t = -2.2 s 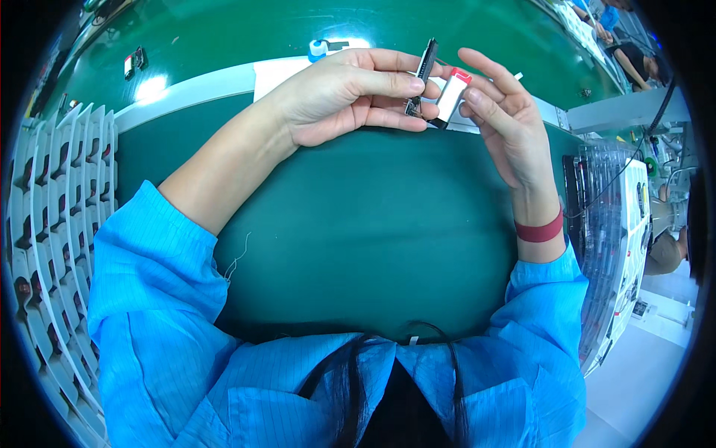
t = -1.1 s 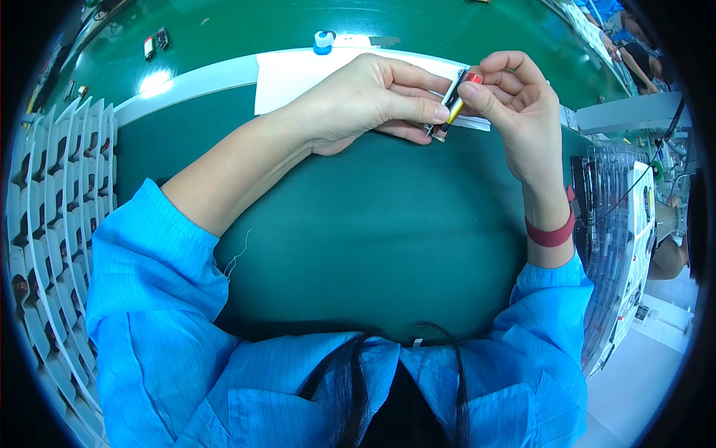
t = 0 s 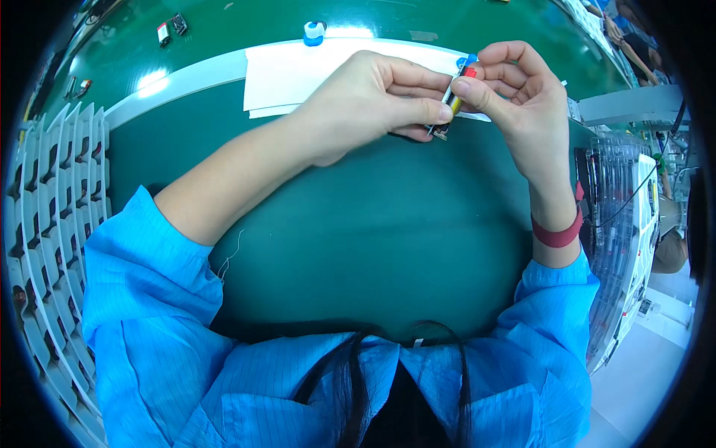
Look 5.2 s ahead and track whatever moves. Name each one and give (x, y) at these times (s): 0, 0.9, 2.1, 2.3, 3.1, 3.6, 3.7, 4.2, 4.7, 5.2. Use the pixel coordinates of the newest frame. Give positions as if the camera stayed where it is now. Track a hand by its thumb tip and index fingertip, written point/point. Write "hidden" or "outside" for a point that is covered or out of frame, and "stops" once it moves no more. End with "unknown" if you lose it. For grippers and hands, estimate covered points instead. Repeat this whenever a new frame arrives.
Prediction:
black circuit board with red-tipped battery: (453, 103) (516, 46) (542, 59) (542, 59) (542, 59) (542, 59) hidden hidden hidden hidden
black circuit board with red-tipped battery: (171, 29) (171, 29) (223, 30) (227, 15) (460, 64) (460, 63) (453, 70) (453, 68) (439, 67) (438, 80)
white adhesive strip: hidden hidden hidden hidden hidden hidden (474, 47) (513, 55) (507, 55) (484, 80)
left hand: (452, 115)/(458, 94) (448, 122)/(461, 92) (242, 14)/(227, 7) (254, 19)/(247, 0) (427, 54)/(433, 50) (441, 54)/(448, 55) (432, 52)/(440, 55) (429, 59)/(431, 52) (426, 52)/(439, 63) (429, 64)/(442, 75)
right hand: (458, 82)/(476, 58) (525, 38)/(535, 40) (469, 99)/(463, 87) (468, 96)/(459, 81) (504, 134)/(512, 118) (479, 76)/(499, 31) (467, 87)/(501, 28) (499, 65)/(538, 30) (502, 71)/(547, 33) (512, 75)/(519, 55)

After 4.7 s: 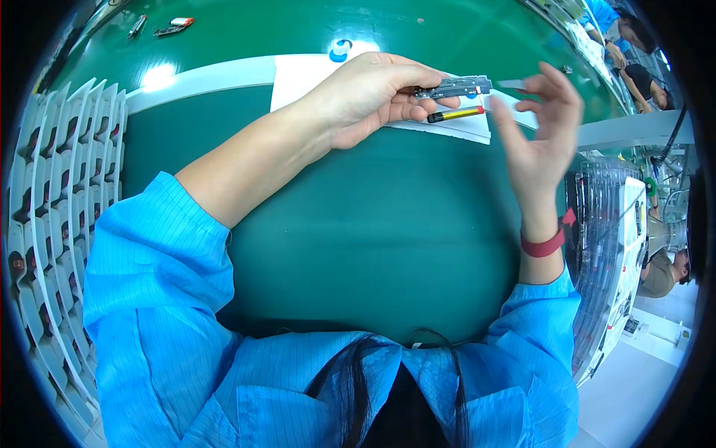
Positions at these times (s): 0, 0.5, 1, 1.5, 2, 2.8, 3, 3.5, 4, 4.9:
black circuit board with red-tipped battery: (454, 94) (453, 104) (451, 108) (453, 108) (453, 107) (459, 129) (463, 135) (466, 125) (458, 135) (463, 85)
white adhesive strip: (511, 84) (489, 105) (465, 101) (463, 102) (460, 105) (466, 107) (468, 107) (472, 108) (471, 113) hidden
left hand: (441, 77)/(450, 87) (442, 87)/(451, 98) (444, 89)/(454, 101) (435, 94)/(450, 112) (449, 91)/(458, 103) (464, 126)/(455, 136) (465, 136)/(447, 153) (468, 118)/(466, 140) (473, 132)/(460, 153) (454, 77)/(469, 96)
right hand: (505, 99)/(549, 66) (514, 102)/(522, 84) (496, 102)/(510, 93) (492, 103)/(509, 96) (490, 104)/(508, 98) (482, 112)/(484, 94) (485, 120)/(487, 99) (486, 105)/(500, 86) (478, 114)/(489, 87) (511, 77)/(518, 58)

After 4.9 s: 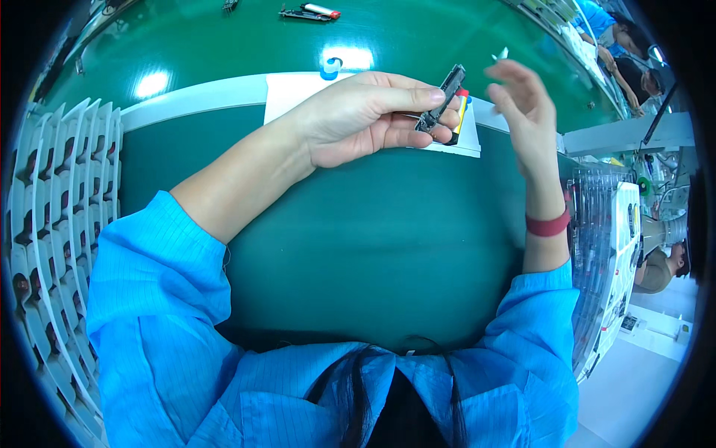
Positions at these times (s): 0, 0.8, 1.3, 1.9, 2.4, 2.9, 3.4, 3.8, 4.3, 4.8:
black circuit board with red-tipped battery: (445, 103) (437, 108) (461, 129) (448, 123) (445, 125) (447, 124) (449, 135) (446, 124) (494, 68) (514, 78)
left hand: (438, 93)/(453, 110) (424, 93)/(447, 111) (447, 124)/(459, 126) (442, 128)/(447, 121) (443, 128)/(448, 119) (447, 141)/(453, 125) (455, 152)/(469, 146) (450, 153)/(465, 140) (437, 181)/(467, 149) (403, 179)/(388, 161)
right hand: (498, 87)/(505, 67) (475, 112)/(452, 83) (491, 129)/(478, 91) (466, 114)/(470, 95) (459, 113)/(465, 95) (455, 111)/(465, 97) (480, 107)/(474, 95) (483, 101)/(467, 93) (511, 58)/(511, 56) (313, 67)/(325, 51)

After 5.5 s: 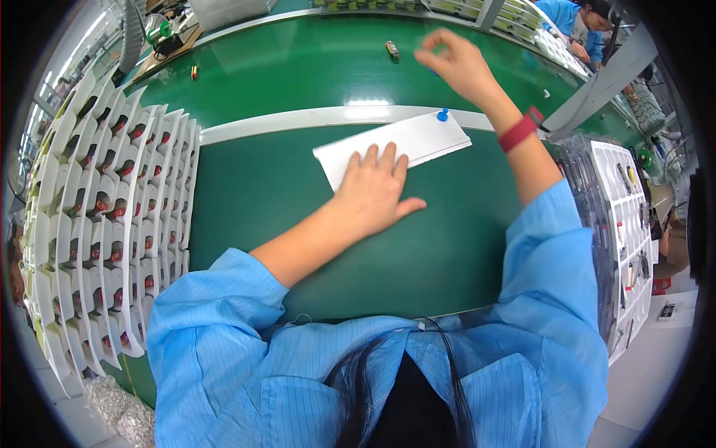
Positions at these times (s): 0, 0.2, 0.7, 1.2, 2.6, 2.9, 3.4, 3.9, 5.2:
black circuit board with red-tipped battery: (411, 72) (411, 72) (411, 72) (411, 72) (411, 72) (514, 88) (533, 80) (410, 173) (421, 164)
white sheet of adhesive strips: (394, 146) (413, 162) (427, 179) (392, 180) stops
blue magnet pin with white wrapping: (432, 67) (451, 116) (482, 67) (381, 103) (391, 107) stops
blue magnet pin: (443, 114) (444, 114) (407, 108) (369, 104) stops
left hand: (418, 200)/(402, 156) (432, 219)/(418, 188) (440, 178)/(446, 154) (407, 161)/(402, 134) (415, 137)/(414, 124) (503, 82)/(503, 74) (509, 70)/(511, 69) (429, 156)/(431, 168) (435, 160)/(432, 162)
right hand: (417, 62)/(428, 55) (438, 118)/(450, 112) (471, 67)/(477, 77) (365, 106)/(379, 103) (430, 106)/(430, 102) (416, 106)/(414, 97) (422, 100)/(422, 99) (404, 102)/(397, 93) (451, 91)/(448, 82)

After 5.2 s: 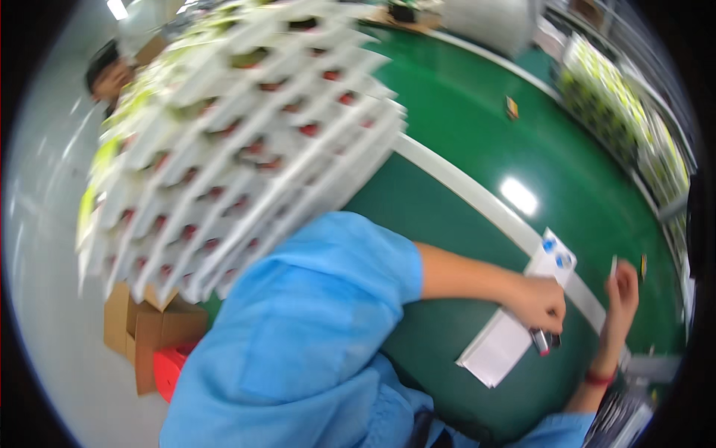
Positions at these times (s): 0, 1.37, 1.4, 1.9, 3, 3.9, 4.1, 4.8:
black circuit board with red-tipped battery: (544, 339) (554, 316) (553, 316) (559, 305) (561, 315) (532, 323) (554, 317) (578, 298)
white adhesive strip: (613, 267) (590, 272) (590, 271) (644, 254) hidden hidden (580, 276) (577, 296)
left hand: (551, 330)/(547, 327) (580, 285)/(571, 302) (579, 286)/(571, 302) (584, 269)/(571, 289) (551, 298)/(561, 298) (528, 299)/(544, 297) (551, 298)/(566, 296) (572, 280)/(576, 286)
right hand: (606, 278)/(610, 266) (604, 278)/(614, 263) (604, 278)/(615, 263) (631, 284)/(648, 267) (577, 317)/(595, 267) (557, 318)/(579, 272) (575, 316)/(600, 277) (597, 306)/(600, 293)

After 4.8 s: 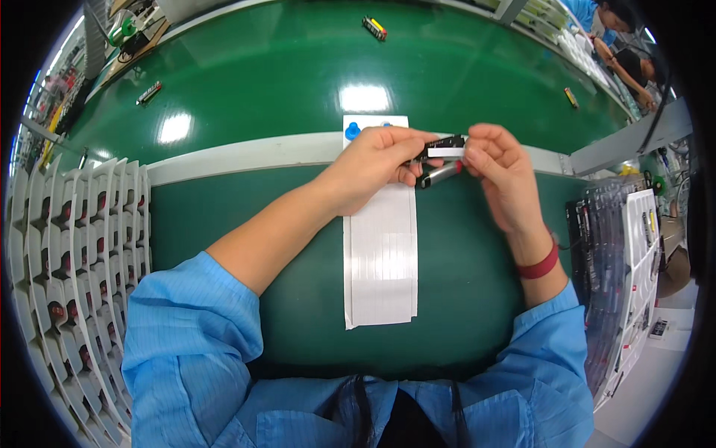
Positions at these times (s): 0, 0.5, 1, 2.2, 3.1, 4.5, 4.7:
black circuit board with red-tipped battery: (442, 157) (442, 155) (437, 159) (444, 163) (460, 182) (446, 174) (449, 176)
white adhesive strip: (445, 152) (445, 151) (442, 154) (442, 158) (459, 180) (450, 166) (452, 168)
left hand: (422, 142)/(437, 142) (422, 143)/(434, 141) (424, 147)/(435, 144) (429, 157)/(440, 151) (454, 171)/(465, 175) (447, 181)/(458, 174) (449, 186)/(459, 182)
right hand: (479, 145)/(474, 128) (471, 149)/(472, 132) (468, 150)/(470, 134) (464, 149)/(474, 139) (465, 165)/(472, 144) (470, 158)/(476, 151) (472, 156)/(481, 147)

